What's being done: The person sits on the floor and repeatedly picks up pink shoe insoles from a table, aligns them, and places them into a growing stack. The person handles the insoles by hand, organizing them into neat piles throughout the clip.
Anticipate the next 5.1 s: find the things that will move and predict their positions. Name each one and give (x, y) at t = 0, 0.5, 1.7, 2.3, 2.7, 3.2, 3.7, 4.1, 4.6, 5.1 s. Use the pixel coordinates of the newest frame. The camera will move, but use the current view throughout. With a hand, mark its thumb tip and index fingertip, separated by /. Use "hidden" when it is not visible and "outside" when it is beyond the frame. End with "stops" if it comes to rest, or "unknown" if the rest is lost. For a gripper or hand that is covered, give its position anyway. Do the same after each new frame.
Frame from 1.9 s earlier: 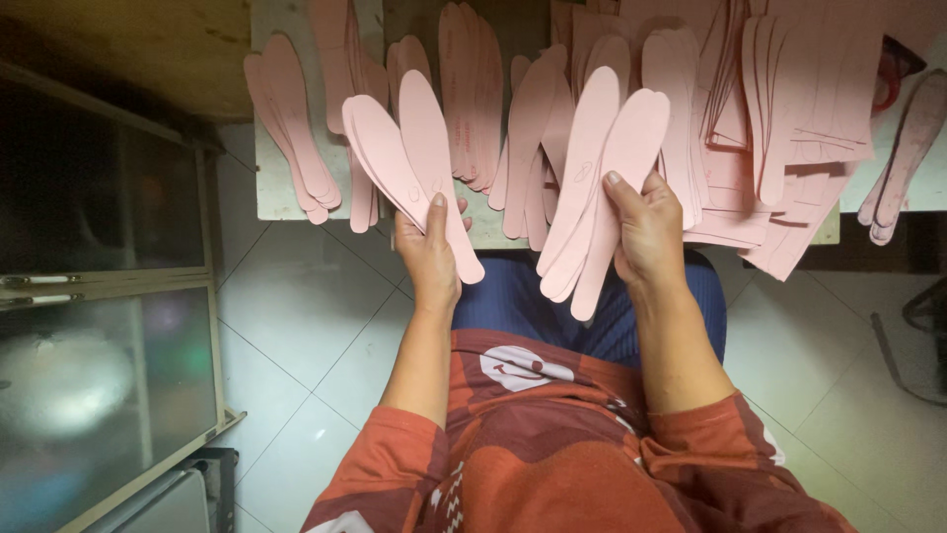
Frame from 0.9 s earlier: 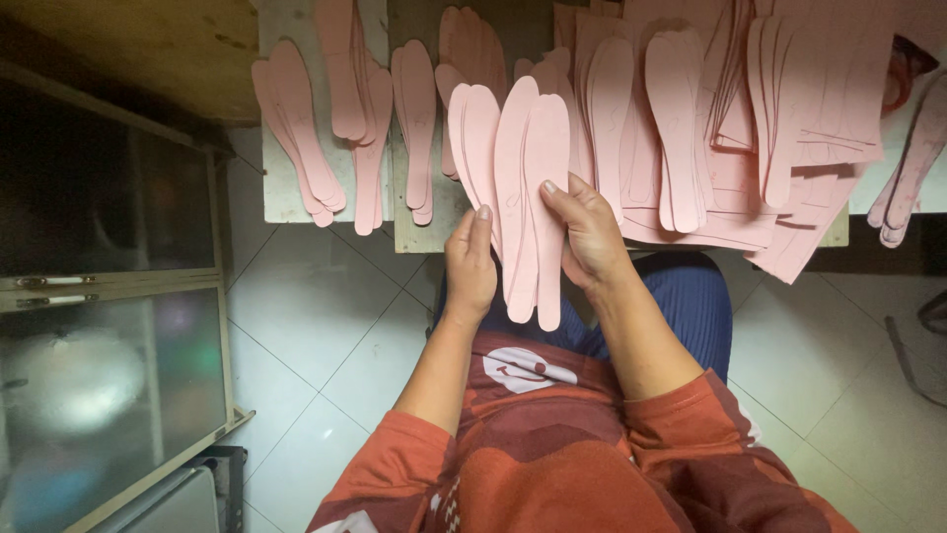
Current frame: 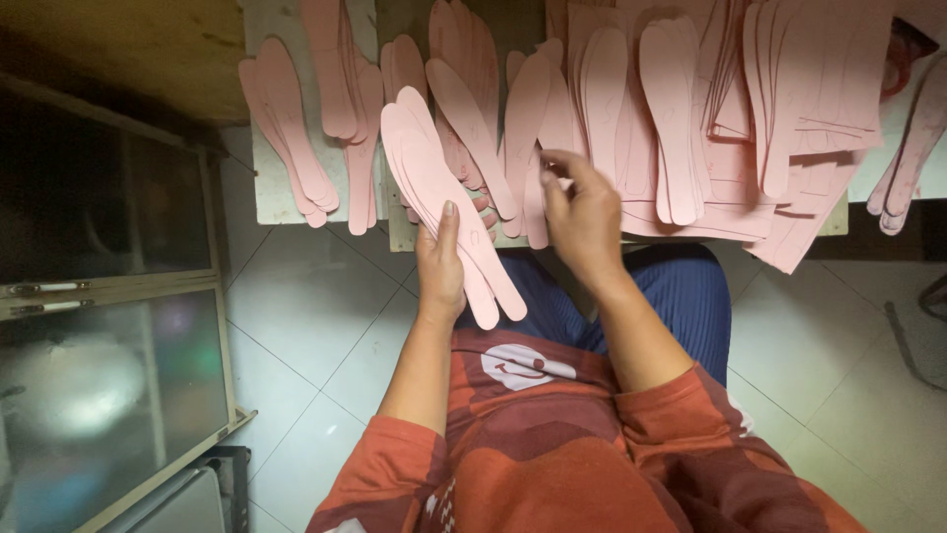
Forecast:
bunch of pink insoles: (447, 204) (430, 211) (471, 199) (367, 211) (344, 199) (388, 190) (415, 118) (422, 132) stops
small stack of pink insoles: (404, 71) (404, 71) (404, 71) (404, 71) (359, 94) (392, 100) (432, 106) (412, 190) (516, 246) (530, 236)
single pink insole: (471, 136) (464, 126) (472, 80) (473, 116) hidden hidden hidden hidden hidden hidden
left hand: (449, 209)/(463, 199) (432, 202)/(447, 201) (495, 208)/(500, 206) (390, 215)/(380, 210) (378, 210)/(365, 202) (425, 203)/(415, 203) (451, 133)/(390, 114) (458, 197)/(471, 177) (525, 235)/(545, 228) (520, 235)/(514, 210)
right hand: (546, 177)/(546, 158) (501, 205)/(509, 174) (515, 174)/(537, 137) (462, 164)/(486, 127) (407, 175)/(440, 139) (458, 145)/(469, 137) (517, 183)/(520, 145) (500, 227)/(501, 201) (526, 186)/(528, 134) (557, 180)/(561, 165)

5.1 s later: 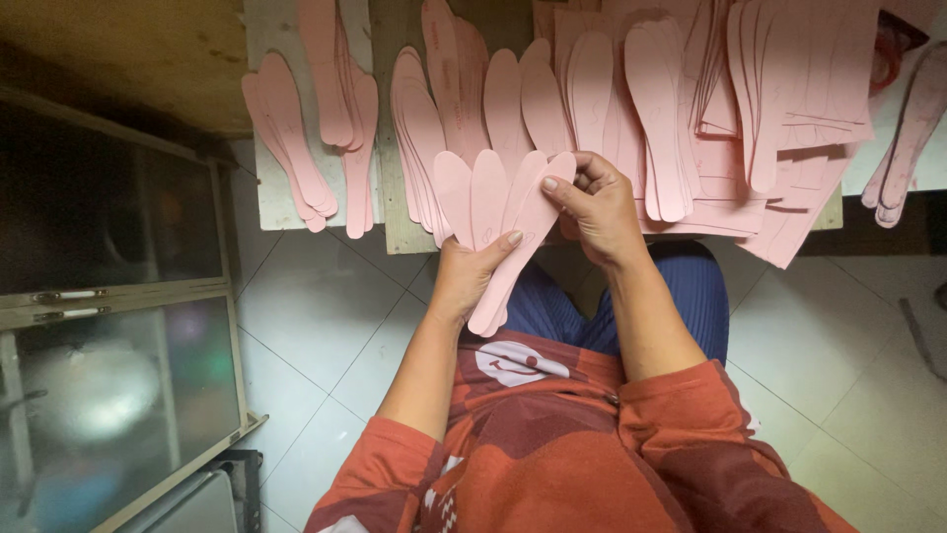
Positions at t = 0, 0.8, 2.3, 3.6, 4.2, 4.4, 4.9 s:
small stack of pink insoles: (500, 230) (375, 220) (370, 249) (512, 255) (486, 205) (490, 207) (473, 194)
single pink insole: (543, 107) (543, 107) (543, 107) (543, 107) (543, 107) (544, 123) (498, 132)
left hand: (516, 236)/(510, 211) (397, 213)/(414, 221) (397, 227)/(384, 233) (533, 287)/(532, 277) (513, 190)/(507, 183) (516, 194)/(512, 185) (497, 176)/(498, 180)
right hand: (550, 181)/(555, 166) (394, 230)/(377, 202) (486, 225)/(474, 212) (520, 264)/(565, 176) (542, 203)/(558, 180) (548, 201)/(548, 193) (511, 220)/(508, 193)

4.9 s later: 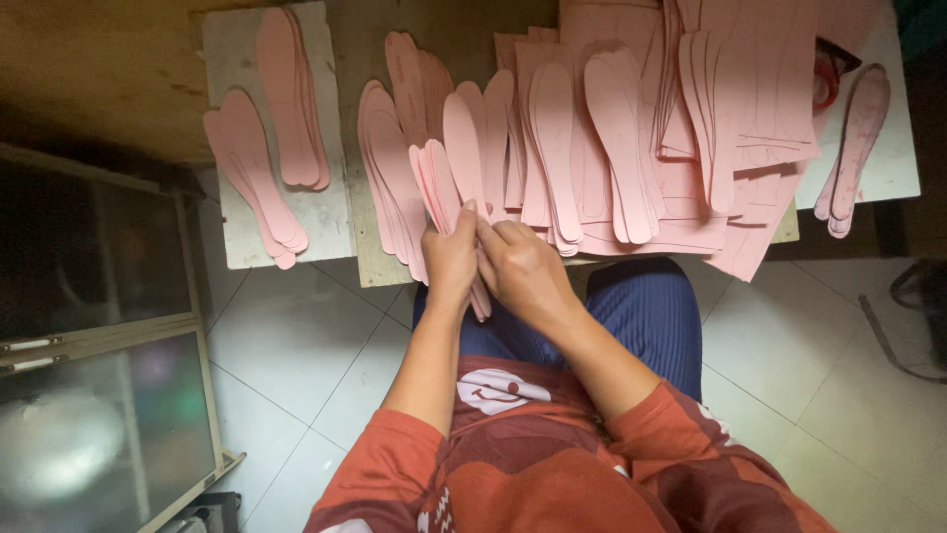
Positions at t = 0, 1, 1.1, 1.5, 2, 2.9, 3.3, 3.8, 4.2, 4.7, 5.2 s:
small stack of pink insoles: (447, 219) (439, 220) (439, 217) (492, 193) (590, 149) stops
thick stack of pink insoles: (555, 152) (569, 129) (565, 127) (633, 149) (639, 167) (532, 238) (524, 239) (532, 246) (538, 254) stops
left hand: (470, 200)/(472, 203) (454, 200)/(450, 213) (454, 195)/(443, 206) (497, 175)/(450, 160) (577, 129)/(502, 79) (525, 248)/(530, 226) (524, 249)/(523, 228) (522, 249)/(527, 234) (521, 248)/(525, 234) (516, 246)/(527, 234) (561, 268)/(561, 242)
right hand: (486, 244)/(482, 218) (565, 182)/(575, 176) (563, 181)/(575, 172) (618, 195)/(615, 179) (614, 215)/(626, 180) (562, 219)/(565, 209) (562, 220)/(561, 210) (566, 222)/(558, 207) (558, 229)/(552, 214) (563, 228)/(556, 212) (575, 219)/(585, 179)

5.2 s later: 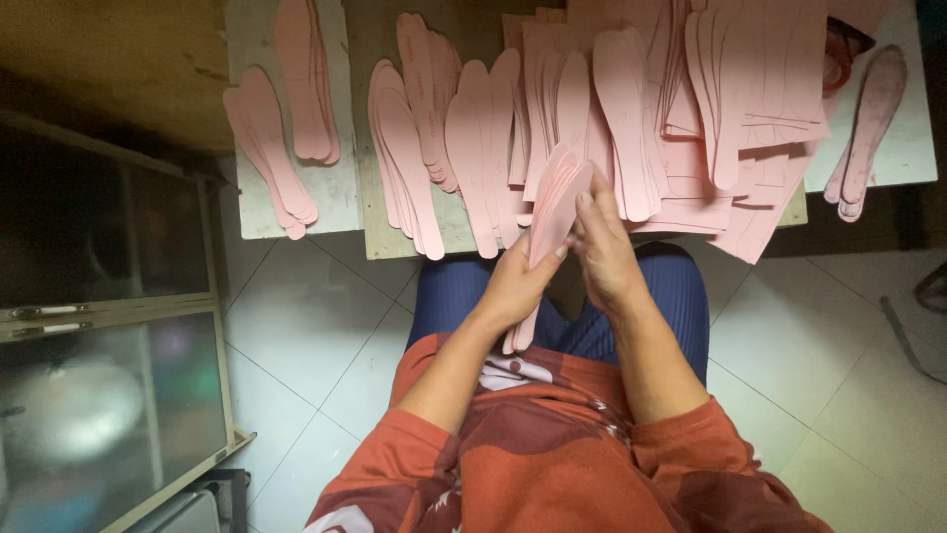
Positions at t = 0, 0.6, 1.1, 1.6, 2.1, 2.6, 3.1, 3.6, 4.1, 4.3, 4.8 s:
small stack of pink insoles: (570, 104) (570, 104) (570, 104) (570, 104) (578, 102) (562, 103) (548, 106) (559, 141) (522, 184) (530, 186) (549, 191)
thick stack of pink insoles: (547, 237) (509, 180) (614, 118) (633, 117) (629, 114) (632, 114) (644, 100) (662, 123) stops
left hand: (566, 250)/(567, 226) (517, 151)/(532, 139) (606, 111)/(604, 118) (670, 155)/(618, 139) (574, 176)/(515, 123) (558, 175)/(511, 133) (537, 180)/(519, 169) (538, 197)/(546, 175) (508, 221)/(526, 210) (521, 227)/(530, 215) (520, 228)/(540, 214)
right hand: (580, 200)/(591, 162) (527, 264)/(557, 183) (619, 193)/(658, 129) (641, 178)/(659, 144) (618, 171)/(649, 149) (596, 159)/(654, 145) (612, 141)/(679, 101) (587, 178)/(577, 169) (580, 197)/(571, 187) (573, 204)/(564, 191) (582, 199)/(570, 192)

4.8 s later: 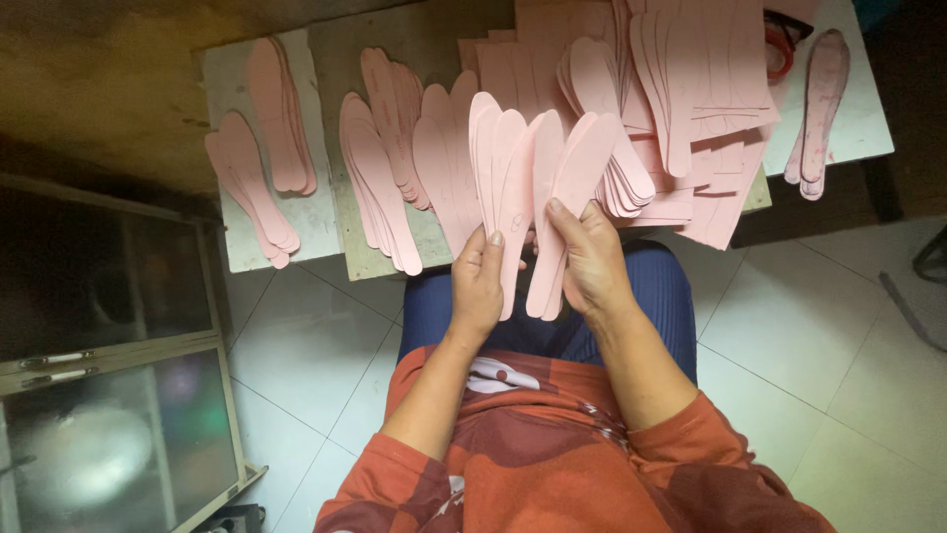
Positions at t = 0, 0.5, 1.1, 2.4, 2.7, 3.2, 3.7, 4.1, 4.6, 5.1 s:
small stack of pink insoles: (506, 195) (557, 208) (526, 205) (583, 123) (569, 105) (593, 113) (584, 105) stops
neat stack of pink insoles: hidden hidden hidden (565, 113) (552, 104) (586, 109) hidden hidden hidden hidden
fanned stack of pink insoles: (252, 188) (252, 188) (252, 188) (252, 188) (252, 188) (252, 188) (252, 188) (256, 173) (279, 182) (416, 202)
left hand: (497, 236)/(515, 221) (499, 237)/(501, 213) (538, 259)/(524, 224) (583, 140)/(588, 152) (580, 113)/(549, 106) (539, 98)/(515, 87) (378, 166)/(366, 154) (317, 202)/(263, 208) (315, 216)/(287, 217) (462, 262)/(464, 255)
right hand: (552, 202)/(540, 197) (556, 203)/(545, 186) (525, 222)/(537, 186) (586, 164)/(614, 126) (573, 139)/(580, 114) (602, 120)/(627, 97) (488, 175)/(493, 137) (428, 243)/(423, 213) (439, 227)/(438, 197) (435, 223)/(443, 204)

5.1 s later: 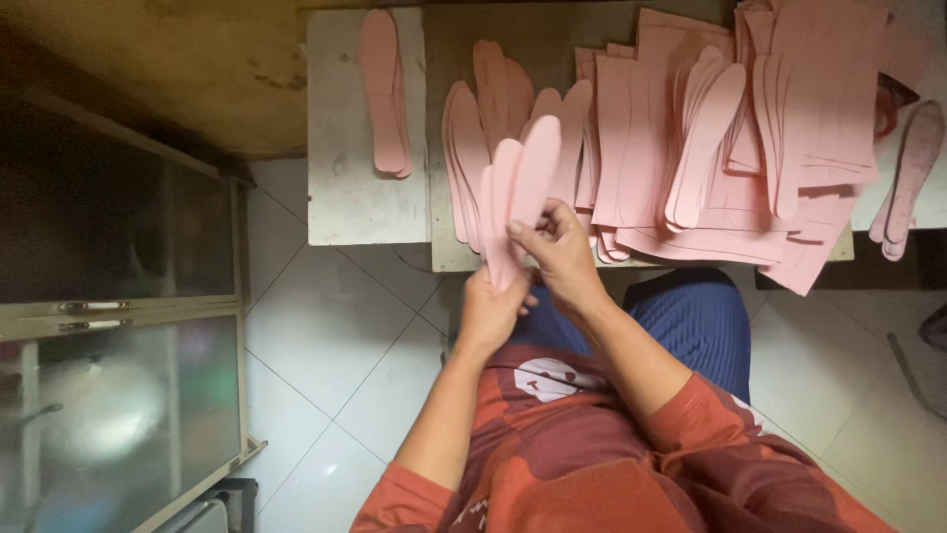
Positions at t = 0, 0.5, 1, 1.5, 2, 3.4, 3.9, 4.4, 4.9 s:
fanned stack of pink insoles: (515, 204) (583, 241) (600, 250) (591, 252) (580, 252) (635, 265) (629, 262) (621, 264) (619, 265)
left hand: (525, 268)/(525, 262) (567, 274)/(573, 259) (581, 278)/(576, 259) (573, 269)/(581, 256) (564, 269)/(578, 260) (552, 260)/(577, 257) (566, 270)/(575, 259) (583, 281)/(595, 264) (580, 276)/(597, 268)
right hand: (513, 226)/(519, 209) (604, 235)/(585, 220) (608, 263)/(627, 224) (627, 249)/(627, 235) (630, 247)/(629, 235) (633, 246)/(629, 230) (631, 247)/(631, 225) (608, 253)/(607, 229) (613, 251)/(607, 229)

